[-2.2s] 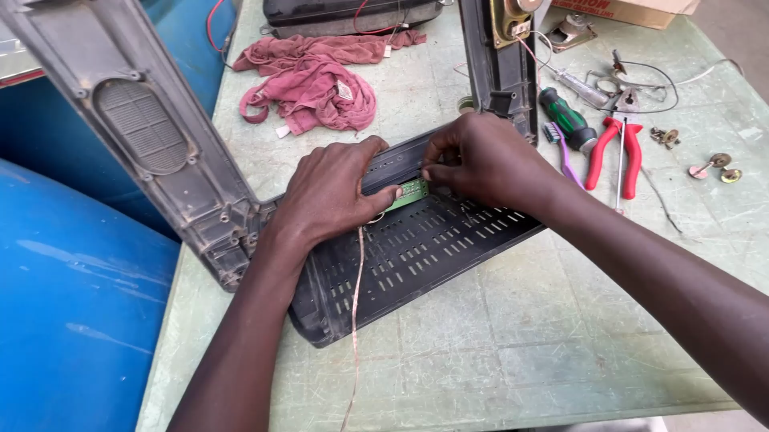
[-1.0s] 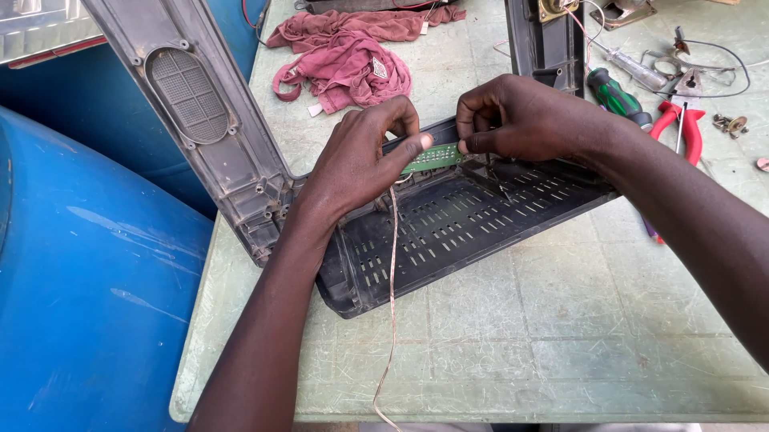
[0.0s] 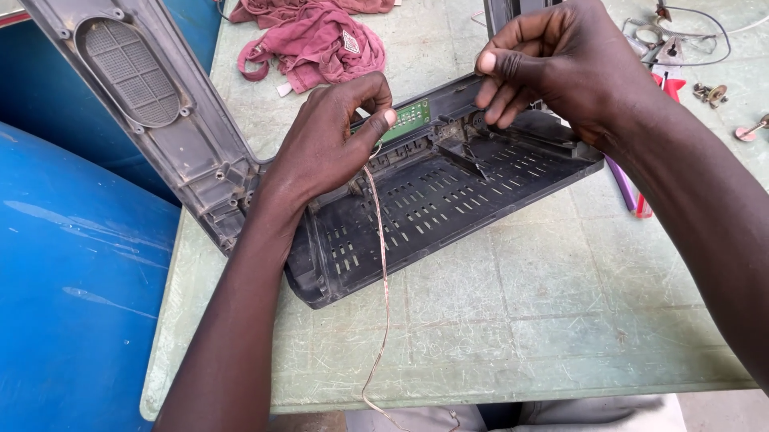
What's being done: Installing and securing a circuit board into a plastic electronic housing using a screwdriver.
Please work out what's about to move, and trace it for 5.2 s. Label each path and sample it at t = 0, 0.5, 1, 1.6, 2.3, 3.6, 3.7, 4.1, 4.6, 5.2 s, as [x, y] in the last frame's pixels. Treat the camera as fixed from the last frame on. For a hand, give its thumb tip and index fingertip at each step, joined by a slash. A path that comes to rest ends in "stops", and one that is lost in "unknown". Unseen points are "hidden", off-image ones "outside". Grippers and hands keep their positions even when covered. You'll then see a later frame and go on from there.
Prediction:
small green circuit board with wire: [402, 122] [403, 121] [400, 126] [396, 117] [407, 147] [408, 145] [409, 144] [411, 145] [415, 141] [402, 144]
left hand: [392, 113]/[379, 125] [392, 110]/[381, 122] [392, 110]/[383, 128] [385, 105]/[384, 117] [394, 135]/[385, 144] [397, 132]/[386, 142] [401, 133]/[391, 143] [400, 137]/[385, 143] [402, 133]/[379, 139] [393, 135]/[377, 139]
right hand: [473, 63]/[480, 73] [475, 80]/[475, 80] [492, 86]/[486, 87] [505, 51]/[506, 49] [502, 60]/[497, 59] [500, 67]/[495, 66] [499, 69]/[495, 65] [497, 73]/[494, 68] [494, 82]/[490, 83] [437, 111]/[440, 108]

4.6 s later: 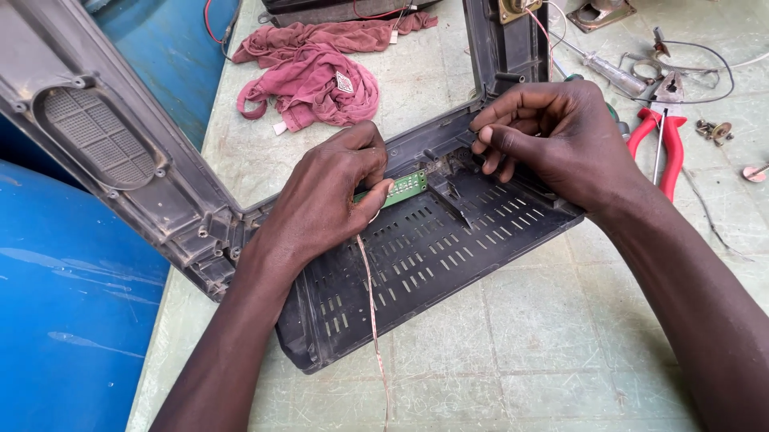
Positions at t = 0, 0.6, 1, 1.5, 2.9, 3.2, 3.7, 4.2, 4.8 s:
small green circuit board with wire: [399, 191] [388, 192] [382, 196] [374, 200] [355, 216] [355, 215] [353, 217] stops
left hand: [387, 182]/[362, 190] [379, 182]/[361, 188] [367, 187]/[358, 189] [345, 214]/[356, 127] [349, 216]/[332, 163] [349, 215]/[330, 164] [349, 216]/[330, 163] [344, 213]/[330, 158] [343, 215]/[331, 165]
right hand: [478, 133]/[474, 134] [421, 161]/[424, 158] [412, 188]/[409, 177] [414, 183]/[409, 176] [357, 213]/[344, 212] [359, 212]/[349, 211] [349, 212]/[341, 216] [352, 209]/[352, 213] [342, 217]/[348, 215]

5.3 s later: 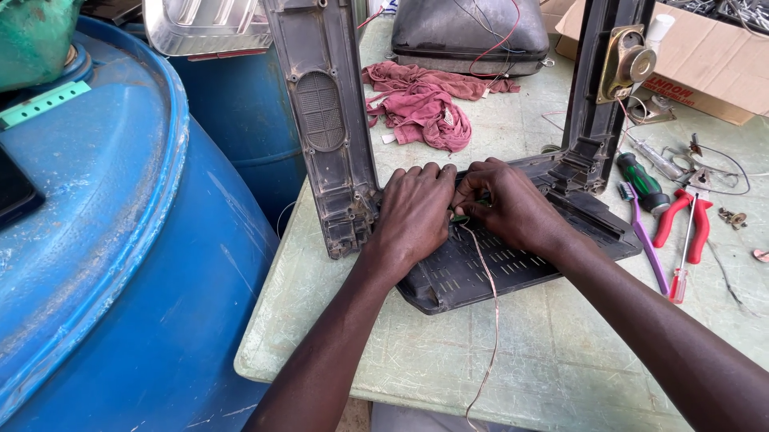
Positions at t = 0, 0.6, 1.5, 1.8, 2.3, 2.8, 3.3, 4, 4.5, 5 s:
small green circuit board with wire: [459, 217] [458, 215] [459, 215] [460, 215] [471, 214] [469, 215] [460, 215] hidden hidden [472, 208]
left hand: [448, 212]/[452, 174] [445, 210]/[451, 168] [447, 216]/[452, 177] [447, 213]/[449, 176] [447, 214]/[448, 177] [442, 211]/[448, 176] [443, 211]/[446, 177] [435, 208]/[446, 175] [433, 207]/[447, 176] [443, 213]/[446, 177]
right hand: [456, 212]/[462, 210] [462, 215]/[468, 211] [463, 208]/[467, 208] [468, 209]/[472, 210] [457, 214]/[467, 212] [448, 212]/[463, 214] [466, 201]/[476, 210] [452, 213]/[463, 212] [452, 214]/[466, 207] [492, 196]/[490, 198]

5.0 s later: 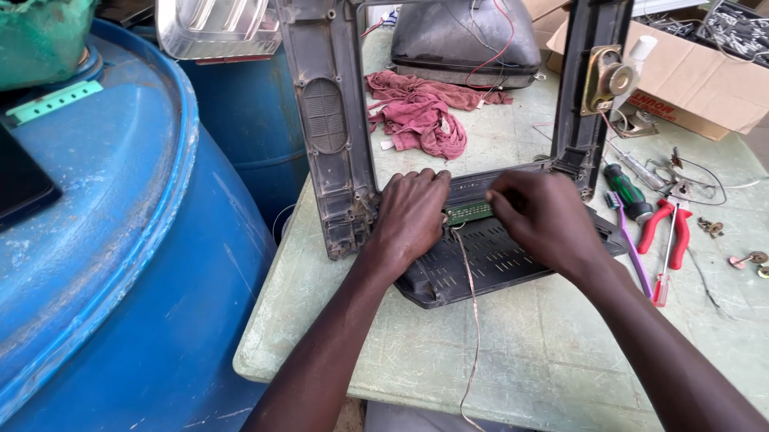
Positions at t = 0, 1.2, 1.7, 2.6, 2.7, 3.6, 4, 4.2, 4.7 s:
small green circuit board with wire: [469, 212] [482, 221] [487, 222] [481, 224] [481, 225] [483, 223] stops
small metal screw: hidden hidden hidden hidden hidden [729, 223] [720, 237] [717, 234] [751, 210]
left hand: [441, 217]/[444, 182] [501, 215]/[495, 170] [504, 217]/[497, 175] [500, 218]/[492, 179] [500, 219]/[491, 179] [500, 214]/[491, 179] [500, 209]/[495, 179] [502, 208]/[501, 177] [498, 218]/[496, 174]
right hand: [490, 200]/[487, 202] [551, 287]/[555, 266] [711, 264]/[723, 236] [731, 229]/[722, 228] [741, 219]/[741, 220] [742, 225]/[730, 214] [723, 238]/[718, 234] [720, 238]/[717, 235] [750, 209]/[753, 212]

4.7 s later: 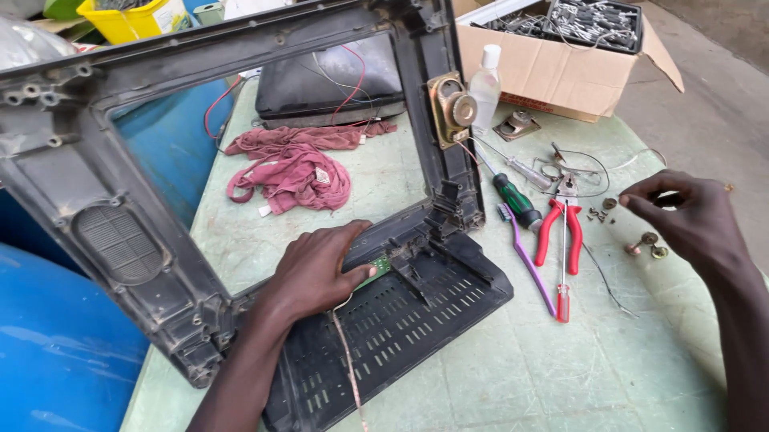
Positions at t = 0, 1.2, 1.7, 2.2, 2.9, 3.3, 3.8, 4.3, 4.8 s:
green and black handled screwdriver: [511, 194] [511, 194] [511, 194] [511, 194] [511, 194] [511, 194] [511, 194] [512, 195] [532, 179]
left hand: [374, 272]/[367, 221] [362, 270]/[351, 255] [362, 270]/[351, 249] [363, 269]/[352, 249] [362, 271]/[351, 252] [367, 272]/[361, 235] [365, 279]/[366, 230] [369, 289]/[365, 228] [371, 288]/[366, 233]
right hand: [619, 199]/[623, 202] [386, 271]/[390, 272] [388, 274]/[397, 273] [389, 269]/[402, 272] [390, 269]/[387, 269] [592, 241]/[592, 236] [596, 278]/[590, 267] [522, 219]/[534, 216] [550, 189]/[547, 198]

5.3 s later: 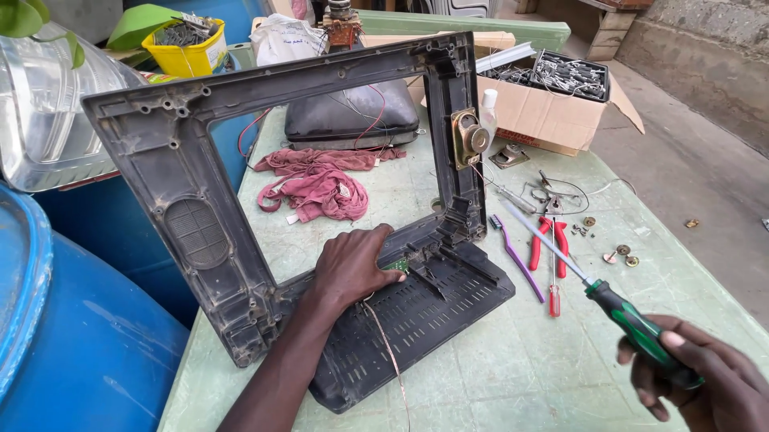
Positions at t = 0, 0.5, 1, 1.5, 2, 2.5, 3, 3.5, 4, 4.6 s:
green and black handled screwdriver: [616, 310] [525, 347] [502, 339] [500, 339] [499, 338] [498, 334] [494, 328] [494, 335] [484, 339] [487, 329]
right hand: [667, 335]/[624, 329] [559, 372]/[544, 349] [524, 365]/[514, 344] [522, 363]/[514, 343] [522, 363]/[514, 340] [517, 346]/[506, 342] [513, 354]/[517, 333] [522, 333]/[519, 313] [492, 363]/[498, 324] [513, 334]/[511, 337]

